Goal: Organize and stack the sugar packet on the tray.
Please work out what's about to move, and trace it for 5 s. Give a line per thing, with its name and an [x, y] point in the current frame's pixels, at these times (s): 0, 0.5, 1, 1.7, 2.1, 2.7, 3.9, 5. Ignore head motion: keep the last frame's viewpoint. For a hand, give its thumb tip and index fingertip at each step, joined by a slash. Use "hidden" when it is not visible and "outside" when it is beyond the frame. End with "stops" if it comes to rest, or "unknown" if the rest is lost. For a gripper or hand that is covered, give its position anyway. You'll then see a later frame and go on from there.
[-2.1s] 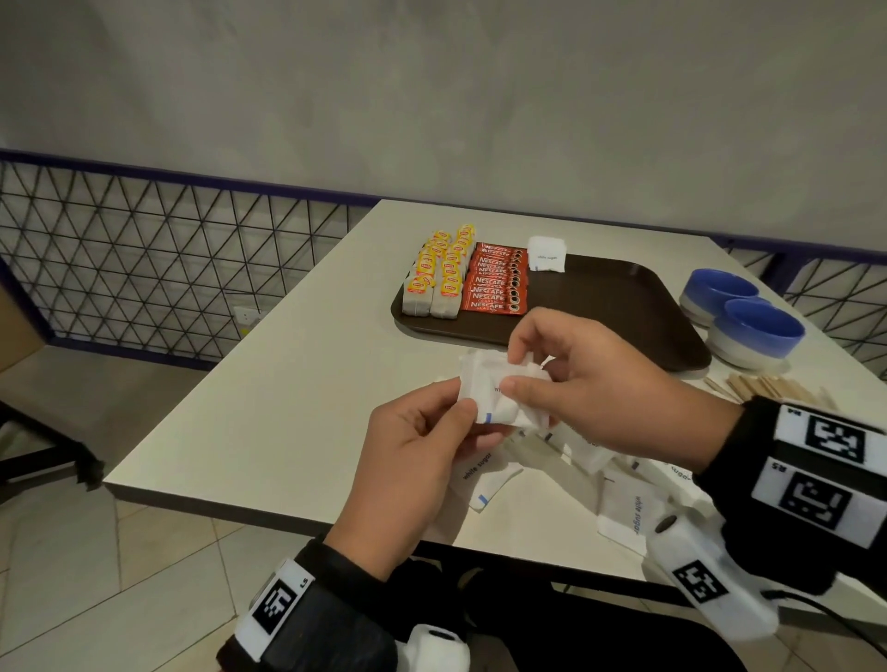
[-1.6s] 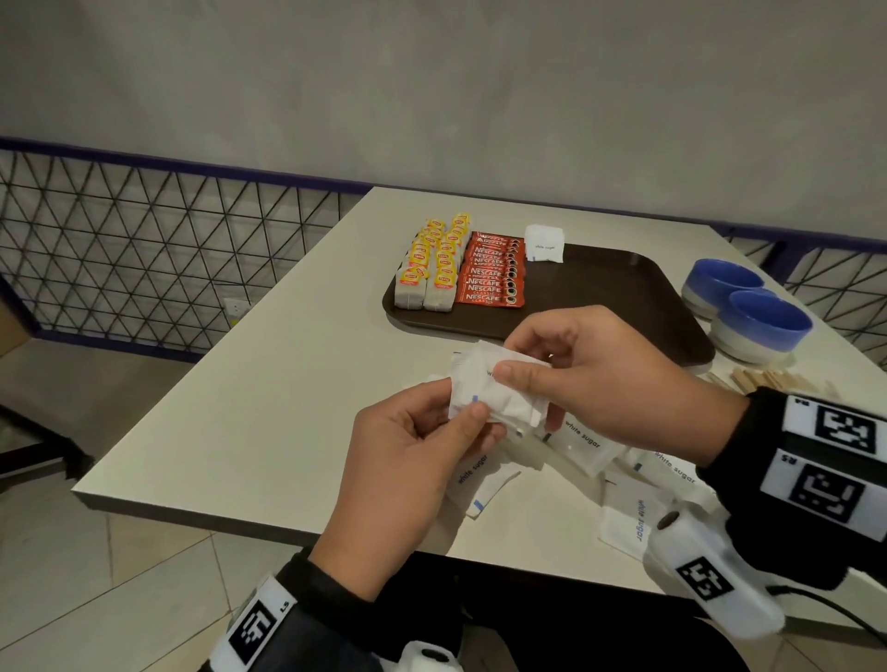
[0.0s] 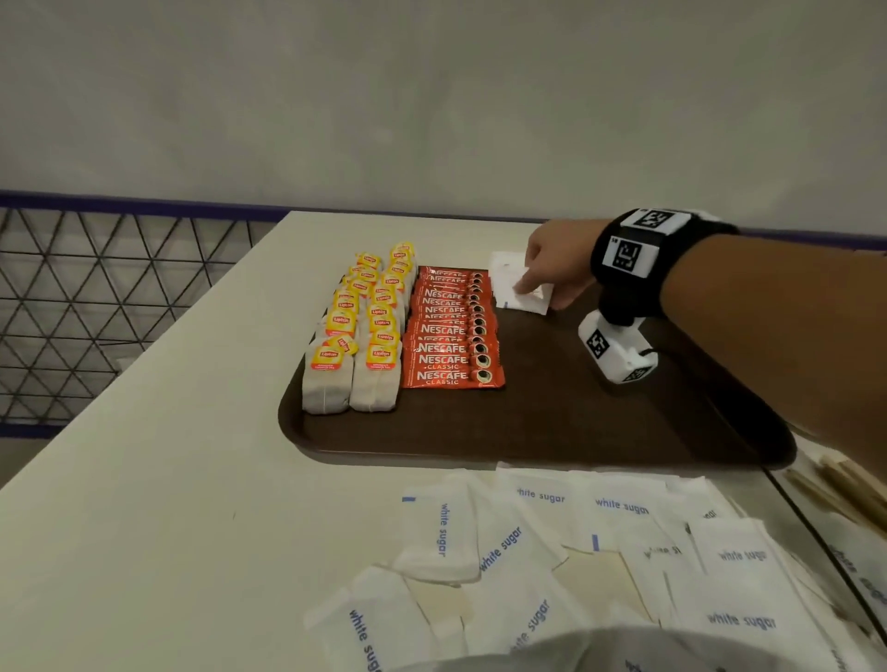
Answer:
white sugar packet: [439, 529] [439, 529] [447, 525] [478, 507] outside outside hidden [520, 297]

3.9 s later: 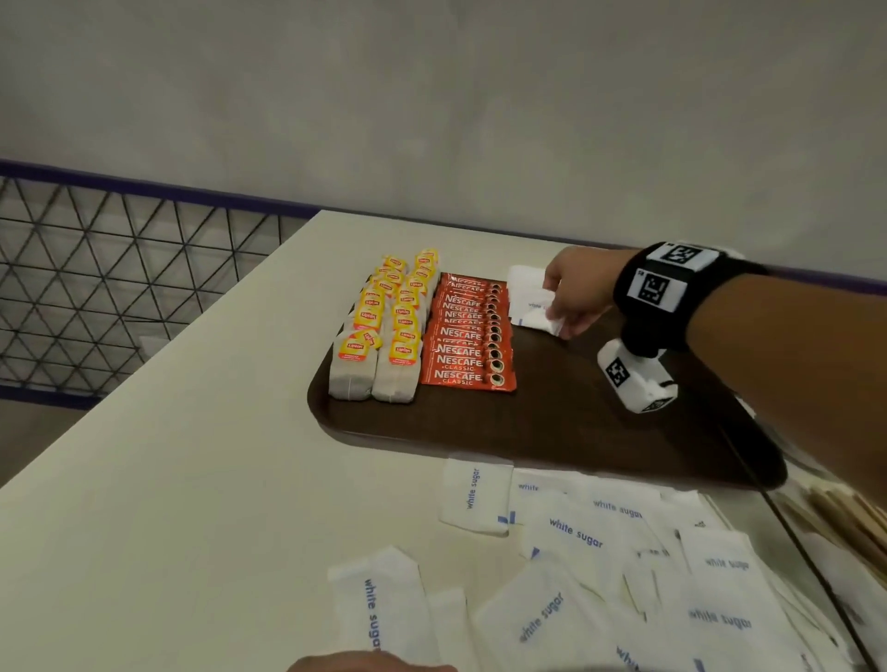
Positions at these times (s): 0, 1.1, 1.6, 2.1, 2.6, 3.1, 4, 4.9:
white sugar packet: [380, 604] [380, 604] [380, 604] [418, 608] outside outside outside outside
white sugar packet: hidden hidden outside outside [453, 640] outside outside outside

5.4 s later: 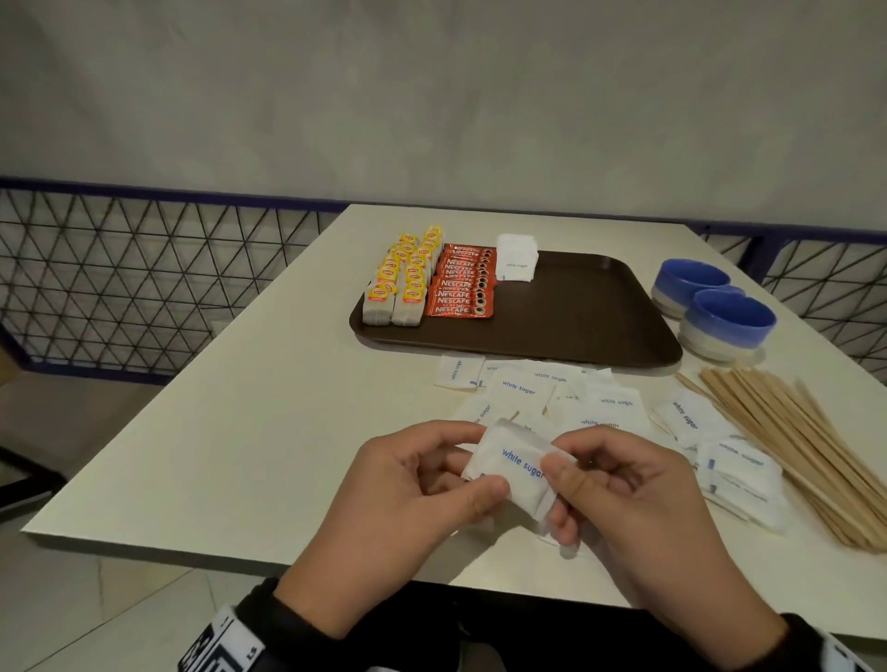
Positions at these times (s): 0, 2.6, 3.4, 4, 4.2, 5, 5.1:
white sugar packet: [518, 466] [517, 272] stops
white sugar packet: [459, 371] [445, 371] [458, 385] [460, 387] [456, 389] [507, 372] [500, 424]
white sugar packet: [468, 503] [468, 503] [482, 487] [498, 474] [502, 477] [439, 411] [457, 415]
left hand: [499, 486]/[497, 439] [436, 433]/[438, 436] [477, 493]/[481, 464] [517, 502]/[487, 485] [529, 512]/[493, 478] [413, 404]/[439, 423] [433, 409]/[456, 428]
right hand: [552, 465]/[541, 463] [444, 387]/[465, 365] [457, 378]/[449, 371] [458, 392]/[455, 378] [468, 402]/[468, 382] [512, 372]/[513, 390] [500, 421]/[502, 439]

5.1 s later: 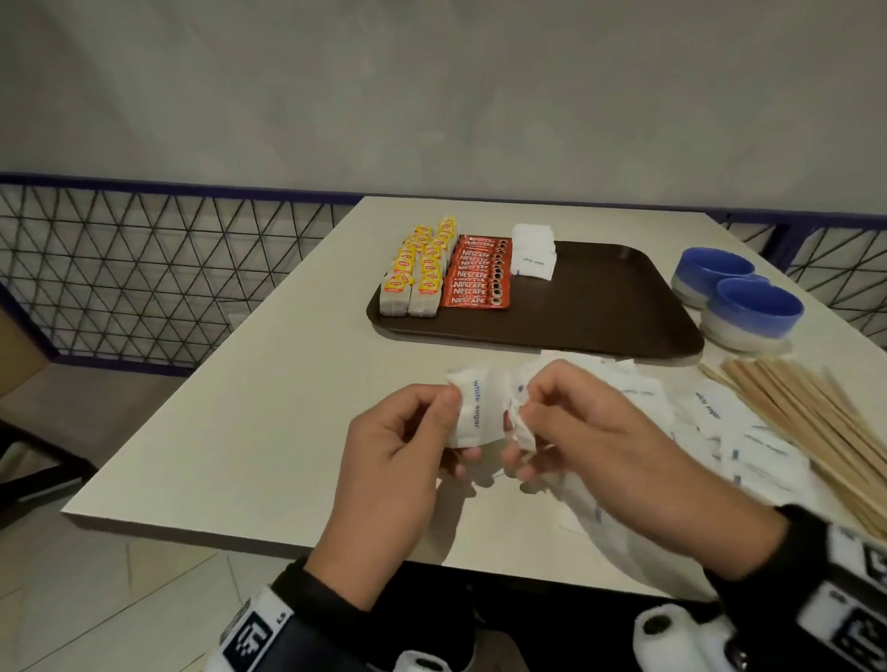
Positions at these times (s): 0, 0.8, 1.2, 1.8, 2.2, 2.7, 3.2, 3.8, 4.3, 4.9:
white sugar packet: [521, 413] [575, 491] [575, 480] [561, 473] [562, 466] [560, 464] [558, 463] [565, 338] [535, 267] [532, 272]
white sugar packet: [475, 405] [522, 459] [567, 460] [556, 461] [558, 456] [557, 455] [555, 457] [562, 335] [534, 264] [531, 269]
left hand: [454, 397]/[477, 417] [486, 460]/[521, 442] [523, 483]/[562, 453] [539, 481]/[524, 405] [541, 479]/[529, 413] [525, 465]/[520, 403] [526, 472]/[522, 407] [509, 458]/[507, 410] [499, 425]/[503, 408] [482, 413]/[502, 417]
right hand: [521, 409]/[523, 428] [587, 468]/[567, 458] [562, 472]/[560, 463] [560, 487]/[565, 431] [582, 473]/[578, 429] [574, 466]/[577, 424] [580, 464]/[576, 426] [570, 341]/[561, 333] [547, 266]/[545, 257] [532, 276]/[546, 244]

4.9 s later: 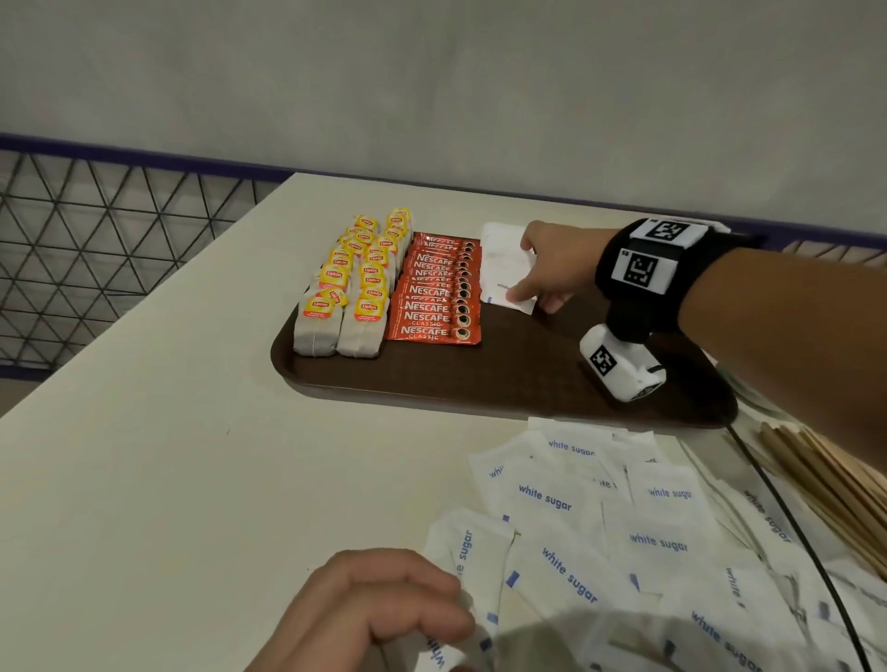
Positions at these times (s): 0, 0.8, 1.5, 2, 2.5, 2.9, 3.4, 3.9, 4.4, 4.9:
white sugar packet: [471, 557] [471, 557] [471, 550] outside outside outside [558, 648] [559, 655] outside outside
white sugar packet: [441, 651] [441, 651] [432, 651] outside outside [576, 660] [565, 610] [557, 652] outside outside
left hand: outside/[491, 645] [437, 670]/[436, 607] [444, 643]/[436, 550] outside/[445, 598] outside/[486, 582] outside/[462, 550] outside/[471, 571] outside outside outside
right hand: [508, 296]/[524, 253] [504, 325]/[502, 308] [455, 607]/[464, 565] outside/[663, 653] outside [599, 663]/[628, 599] [606, 644]/[587, 576] [601, 668]/[595, 587] outside/[576, 654] outside

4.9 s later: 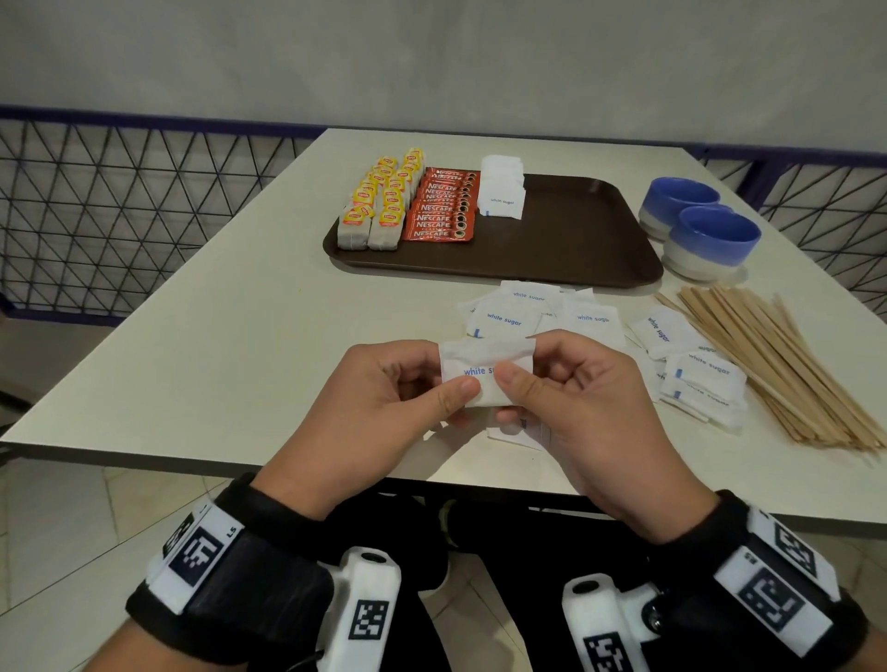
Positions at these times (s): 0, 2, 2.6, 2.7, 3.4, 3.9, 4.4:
white sugar packet: [486, 371] hidden hidden hidden [497, 203] stops
white sugar packet: hidden [537, 438] [537, 438] [537, 438] [505, 396] [487, 417] [483, 409]
white sugar packet: [513, 432] [513, 432] [513, 432] [513, 432] [513, 432] [524, 430] [534, 429]

